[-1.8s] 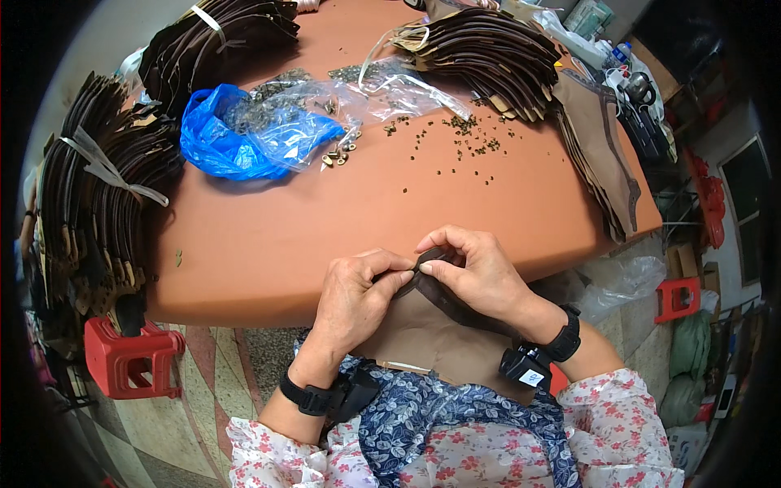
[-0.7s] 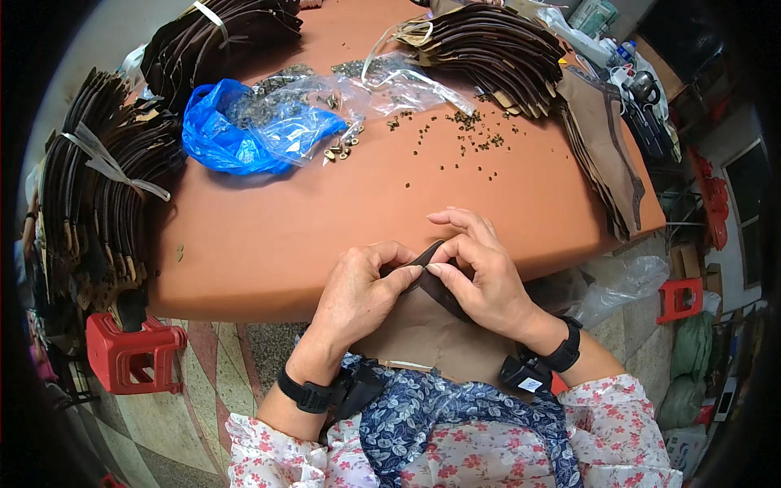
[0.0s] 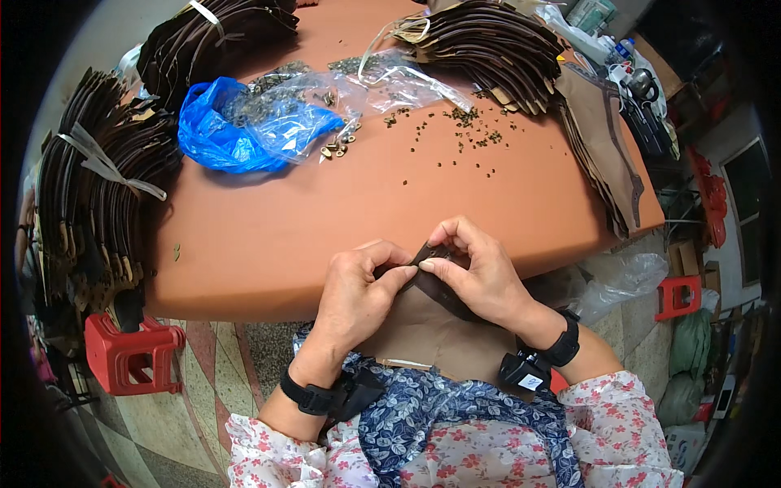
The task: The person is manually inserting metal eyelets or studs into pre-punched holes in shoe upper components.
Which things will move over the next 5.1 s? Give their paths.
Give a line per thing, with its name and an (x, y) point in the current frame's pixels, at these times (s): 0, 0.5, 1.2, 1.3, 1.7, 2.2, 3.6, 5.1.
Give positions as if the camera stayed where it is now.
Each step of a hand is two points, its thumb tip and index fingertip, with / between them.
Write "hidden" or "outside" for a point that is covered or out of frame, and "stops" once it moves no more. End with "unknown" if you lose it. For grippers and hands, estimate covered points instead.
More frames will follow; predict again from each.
right hand: (431, 262)/(433, 247) (433, 261)/(436, 239) (439, 266)/(446, 263) (436, 267)/(446, 264) (428, 269)/(440, 266) (430, 262)/(430, 253) (438, 271)/(447, 264) (437, 262)/(438, 241)

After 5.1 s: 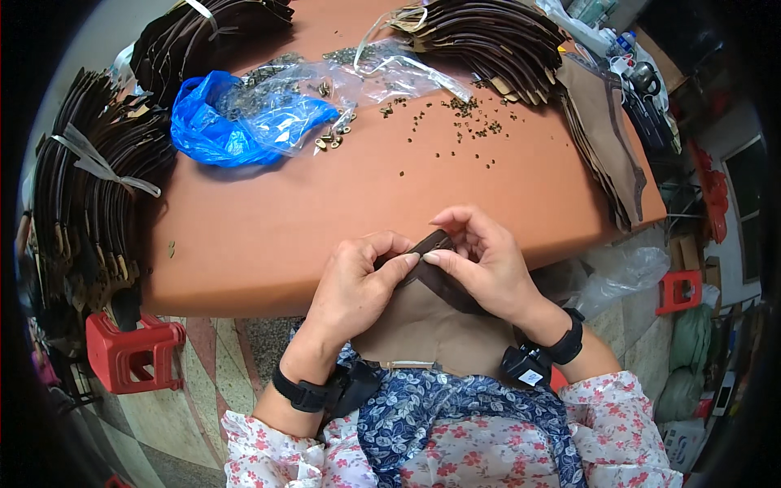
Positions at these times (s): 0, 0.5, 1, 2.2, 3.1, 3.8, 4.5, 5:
brown shoe upper with dark trim: (431, 326) (427, 333) (432, 334) (446, 332) (456, 328) (450, 270) (436, 258) (436, 257)
left hand: (413, 257)/(416, 257) (422, 264)/(432, 264) (430, 267)/(435, 268) (432, 273)/(437, 262) (404, 265)/(411, 257) (414, 258)/(408, 194) (402, 225)/(409, 225) (401, 227)/(406, 227)
right hand: (435, 256)/(436, 234) (449, 271)/(455, 265) (455, 274)/(464, 267) (454, 258)/(449, 244) (530, 295)/(526, 292) (495, 252)/(478, 224) (510, 150)/(510, 146) (475, 143)/(473, 137)

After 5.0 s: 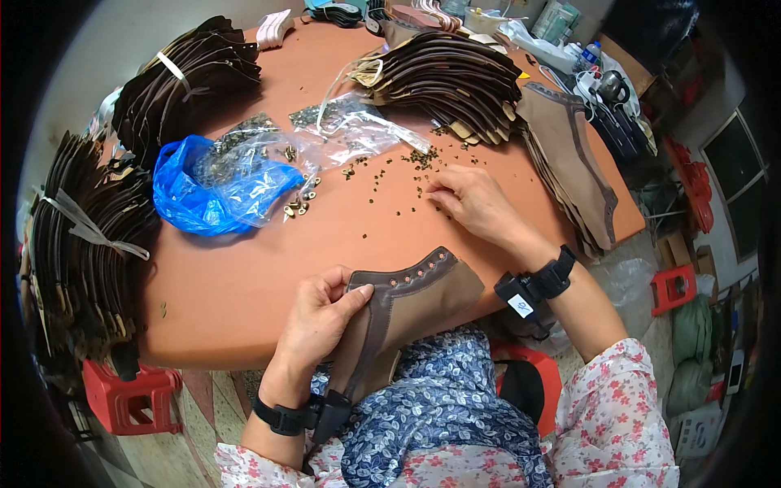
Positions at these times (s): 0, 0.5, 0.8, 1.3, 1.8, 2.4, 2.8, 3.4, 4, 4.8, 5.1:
brown shoe upper with dark trim: (403, 311) (401, 312) (402, 310) (402, 310) (401, 310) (403, 310) (400, 310) (399, 311) (383, 333) stops
right hand: (436, 194)/(434, 188) (440, 194)/(438, 192) (444, 193)/(447, 188) (426, 189)/(429, 186) (424, 184)/(427, 179) (494, 218)/(500, 215) (506, 225)/(506, 221) (485, 231)/(491, 228) (410, 288)/(415, 281) (394, 286)/(403, 280) (392, 280)/(397, 269)

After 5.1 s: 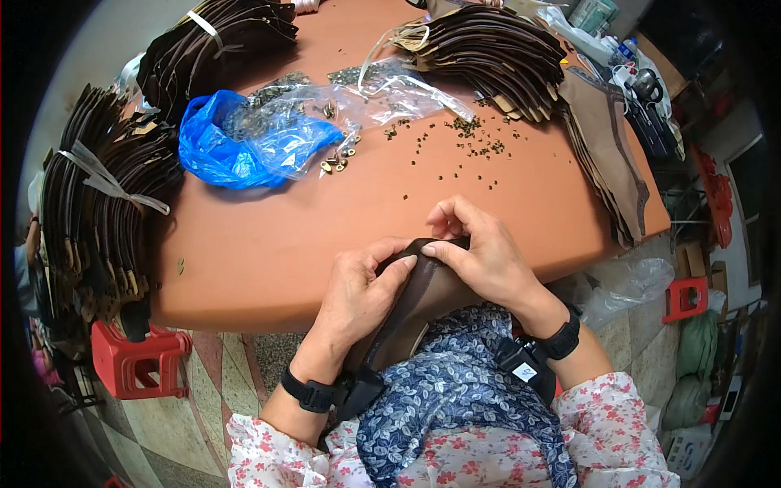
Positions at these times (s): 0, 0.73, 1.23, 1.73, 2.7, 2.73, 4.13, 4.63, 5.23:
brown shoe upper with dark trim: (419, 301) (437, 287) (438, 284) (437, 281) (426, 294) (427, 293) (424, 297) (431, 320) (648, 106)
left hand: (409, 260)/(418, 248) (410, 259)/(418, 246) (409, 257)/(418, 248) (405, 256)/(413, 247) (411, 256)/(416, 245) (412, 256)/(417, 244) (401, 253)/(404, 244) (410, 293)/(409, 243) (312, 227)/(312, 214)
right hand: (431, 245)/(437, 234) (468, 165)/(470, 162) (537, 178)/(541, 176) (553, 191)/(552, 186) (480, 234)/(486, 228) (465, 242)/(470, 235) (414, 241)/(420, 243) (424, 287)/(417, 265) (692, 166)/(688, 154)

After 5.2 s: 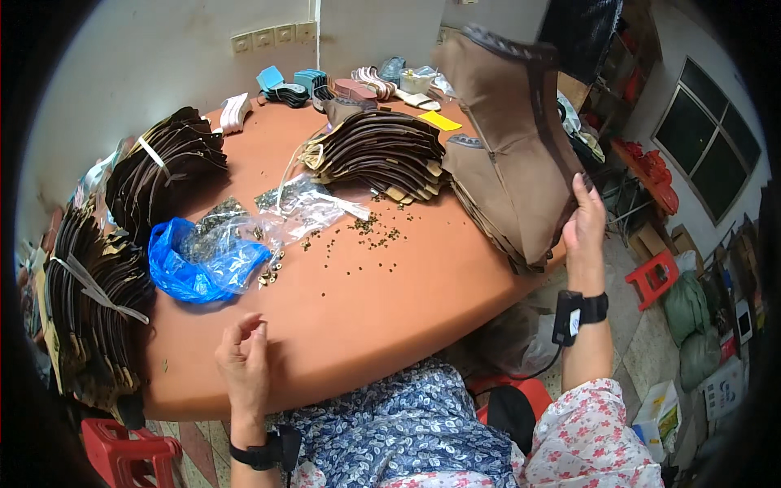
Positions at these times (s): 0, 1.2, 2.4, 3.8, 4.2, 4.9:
brown shoe upper with dark trim: (515, 146) (489, 190) stops
brown shoe upper with dark trim: (347, 110) (344, 112) (369, 334) (396, 372) stops
left hand: (259, 328)/(258, 318) (311, 338)/(304, 327) (280, 333)/(265, 290) (338, 334)/(339, 339) (338, 331)/(337, 331) (339, 332)/(343, 334)
right hand: (578, 175)/(572, 166) (370, 118)/(368, 107) (420, 303)/(417, 298) (410, 254)/(409, 253) (390, 245)/(396, 243) (394, 287)/(395, 285)

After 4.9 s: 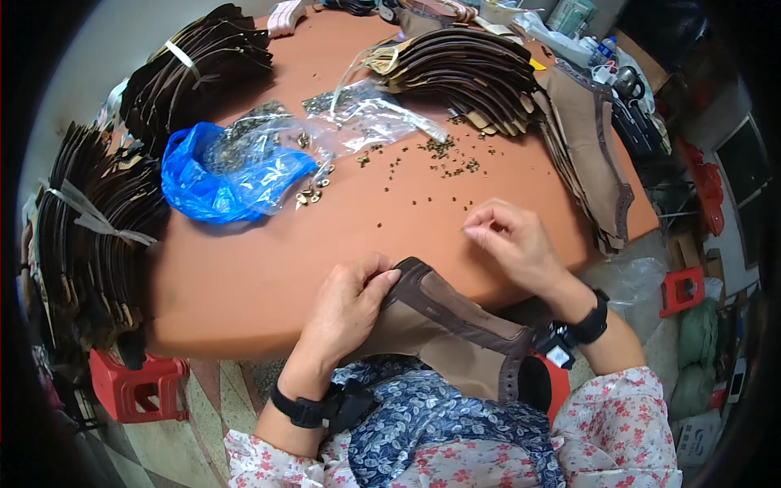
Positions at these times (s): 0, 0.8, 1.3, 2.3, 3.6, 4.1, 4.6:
brown shoe upper with dark trim: (449, 332) (433, 340) (429, 340) (425, 341) (455, 333) (453, 332) (437, 331)
left hand: (391, 275)/(394, 277) (396, 274)/(405, 268) (394, 279)/(399, 271) (399, 278)/(407, 277) (391, 292)/(390, 290) stops
right hand: (470, 231)/(469, 229) (423, 271)/(427, 266) (419, 269)/(426, 264) (424, 277)/(431, 272) (477, 164)/(475, 161) (456, 157)/(459, 155) (453, 223)/(458, 218)

